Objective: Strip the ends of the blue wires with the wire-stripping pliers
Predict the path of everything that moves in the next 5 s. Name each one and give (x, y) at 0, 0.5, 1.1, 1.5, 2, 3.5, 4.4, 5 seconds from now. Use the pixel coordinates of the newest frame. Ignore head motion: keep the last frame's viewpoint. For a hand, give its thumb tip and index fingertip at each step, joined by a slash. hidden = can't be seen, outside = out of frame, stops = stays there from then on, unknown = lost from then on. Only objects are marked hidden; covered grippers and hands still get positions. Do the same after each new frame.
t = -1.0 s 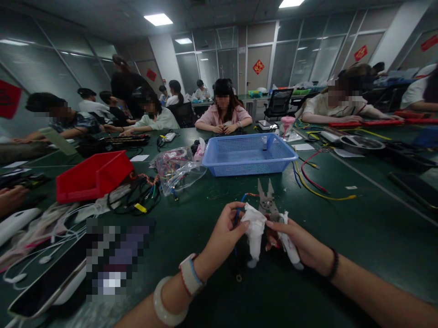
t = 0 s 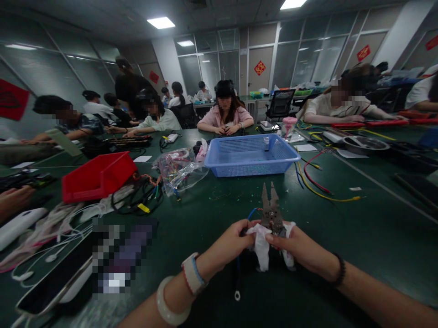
wire-stripping pliers: (272, 214) (270, 214) (274, 208) (273, 207) (276, 206) (281, 207) (280, 204) (307, 188)
blue wire with ring terminal: (240, 244) (238, 245) (241, 235) (242, 236) (241, 232) (245, 243) (250, 247) (240, 230)
white tissue: (261, 242) (263, 245) (267, 237) (266, 237) (274, 239) (266, 232) (266, 232) (289, 214)
left hand: (263, 238)/(260, 233) (265, 242)/(262, 233) (266, 238)/(257, 225) (265, 241)/(259, 230) (263, 238)/(262, 235) (265, 232)/(262, 236) (271, 236)/(266, 225) (250, 215)/(247, 209)
right hand: (265, 237)/(255, 224) (266, 234)/(255, 220) (268, 225)/(259, 214) (267, 225)/(259, 213) (270, 222)/(261, 211) (264, 230)/(258, 221) (268, 231)/(259, 224) (286, 207)/(281, 205)

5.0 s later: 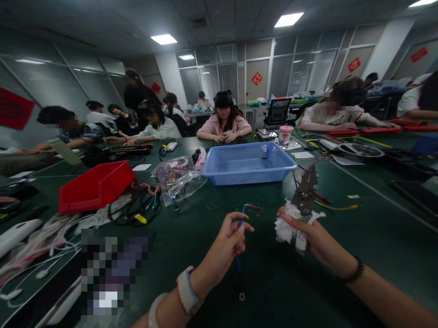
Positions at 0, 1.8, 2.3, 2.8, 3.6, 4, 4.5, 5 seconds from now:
wire-stripping pliers: (304, 198) (289, 209) (290, 211) (290, 206) (292, 208) (294, 209) (299, 208) (289, 209)
blue wire with ring terminal: (238, 242) (278, 265) (278, 266) (276, 261) (271, 253) (262, 249) (244, 231) (240, 227)
white tissue: (287, 225) (281, 236) (279, 235) (278, 233) (279, 234) (279, 236) (283, 230) (282, 227)
right hand: (283, 218)/(279, 216) (275, 227)/(269, 226) (276, 229)/(269, 227) (273, 226)/(267, 227) (273, 228)/(267, 228) (273, 230)/(266, 228) (279, 225)/(272, 219) (277, 225)/(273, 220)

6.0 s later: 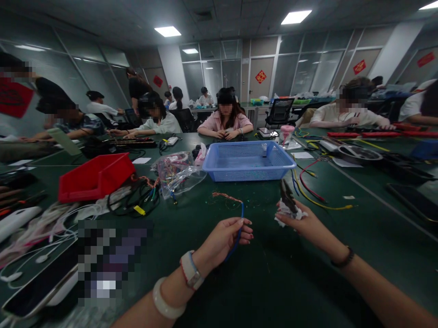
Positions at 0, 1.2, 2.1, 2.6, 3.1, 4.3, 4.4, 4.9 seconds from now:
wire-stripping pliers: (288, 199) (271, 210) (272, 213) (275, 218) (276, 231) (271, 231) (271, 231) (262, 226)
blue wire with ring terminal: (240, 230) (243, 242) (247, 247) (249, 240) (251, 224) (248, 219) (248, 218) (246, 215)
white tissue: (286, 213) (284, 211) (284, 217) (291, 229) (297, 263) (286, 265) (287, 266) (281, 269)
left hand: (246, 220)/(250, 224) (253, 226)/(255, 230) (258, 232)/(253, 236) (259, 235)/(263, 230) (248, 230)/(260, 227) (243, 225)/(246, 231) (243, 225)/(246, 231) (243, 222)/(247, 222)
right hand: (278, 215)/(277, 207) (290, 215)/(282, 199) (289, 221)/(280, 208) (279, 221)/(280, 229) (278, 249)/(279, 263) (275, 251)/(270, 259) (273, 250)/(272, 260) (262, 244)/(261, 259)

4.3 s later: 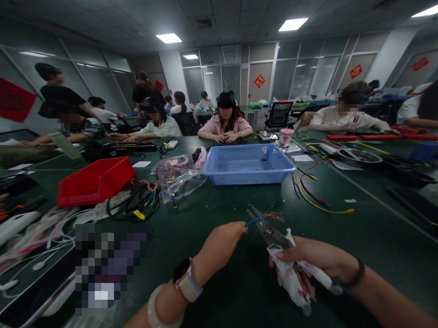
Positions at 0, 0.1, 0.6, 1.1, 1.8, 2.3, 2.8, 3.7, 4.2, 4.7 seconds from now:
wire-stripping pliers: (272, 236) (273, 236) (264, 231) (266, 230) (274, 225) (274, 221) (276, 222) (296, 203) (306, 193) (276, 220)
blue wire with ring terminal: (249, 223) (250, 222) (248, 219) (247, 219) (248, 220) (246, 218) (240, 210) (250, 221) (248, 219) (255, 227)
white tissue: (289, 272) (290, 272) (284, 275) (276, 271) (290, 260) (285, 258) (284, 258) (306, 219) (316, 201) (289, 208)
left hand: (244, 229)/(248, 236) (245, 230)/(248, 236) (244, 227)/(248, 226) (242, 225)/(246, 223) (243, 225)/(250, 226) (243, 224)/(249, 226) (239, 216)/(244, 219) (243, 228)/(249, 225) (245, 225)/(250, 226) (251, 231)/(256, 236)
right hand: (277, 257)/(273, 265) (275, 255)/(274, 266) (264, 250)/(263, 265) (273, 253)/(259, 259) (272, 241)/(273, 249) (275, 240)/(271, 245) (281, 244)/(269, 244) unknown

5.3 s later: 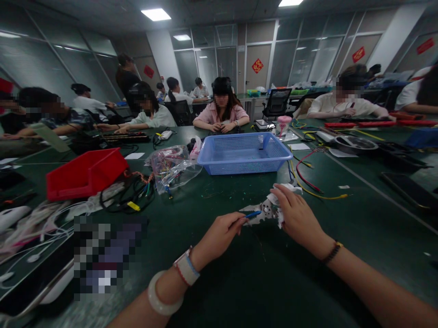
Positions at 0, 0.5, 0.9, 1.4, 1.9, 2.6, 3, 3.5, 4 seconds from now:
white tissue: (281, 198) (279, 202) (279, 207) (278, 207) (279, 209) (280, 203) (280, 202) (280, 200) (281, 205)
left hand: (244, 220)/(247, 228) (244, 220)/(248, 227) (245, 222)/(251, 227) (247, 226)/(254, 230) (249, 226)/(253, 234) stops
right hand: (285, 211)/(271, 192) (284, 215)/(268, 196) (280, 214)/(271, 201) (280, 212)/(269, 201) (280, 214)/(271, 204) (283, 212)/(269, 197) (284, 213)/(267, 195) (287, 212)/(268, 193) (284, 213)/(269, 201)

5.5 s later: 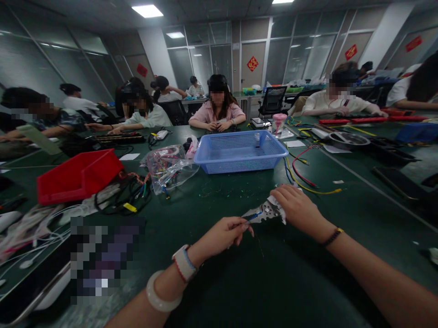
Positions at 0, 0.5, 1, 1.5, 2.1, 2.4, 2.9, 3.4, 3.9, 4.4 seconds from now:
wire-stripping pliers: (268, 210) (267, 210) (267, 207) (266, 208) (267, 208) (267, 207) (264, 208) (262, 207) (262, 207) (263, 203)
blue wire with ring terminal: (249, 219) (247, 220) (247, 221) (242, 237) (242, 239) (241, 240) (242, 241) (243, 240) (243, 240) (241, 235)
left hand: (249, 225)/(252, 234) (249, 225)/(255, 234) (248, 221)/(258, 228) (251, 227)/(256, 237) (254, 230)/(260, 237) (254, 231)/(260, 236) (256, 233)/(260, 235) (256, 232)/(261, 237) (255, 233)/(261, 238) (250, 222)/(259, 226)
right hand: (277, 202)/(269, 197) (278, 202)/(273, 198) (280, 198)/(273, 195) (285, 199)/(272, 190) (289, 200)/(270, 187) (287, 207)/(266, 184) (282, 215)/(262, 185) (278, 208)/(263, 190) (277, 207)/(264, 197) (282, 206)/(267, 190)

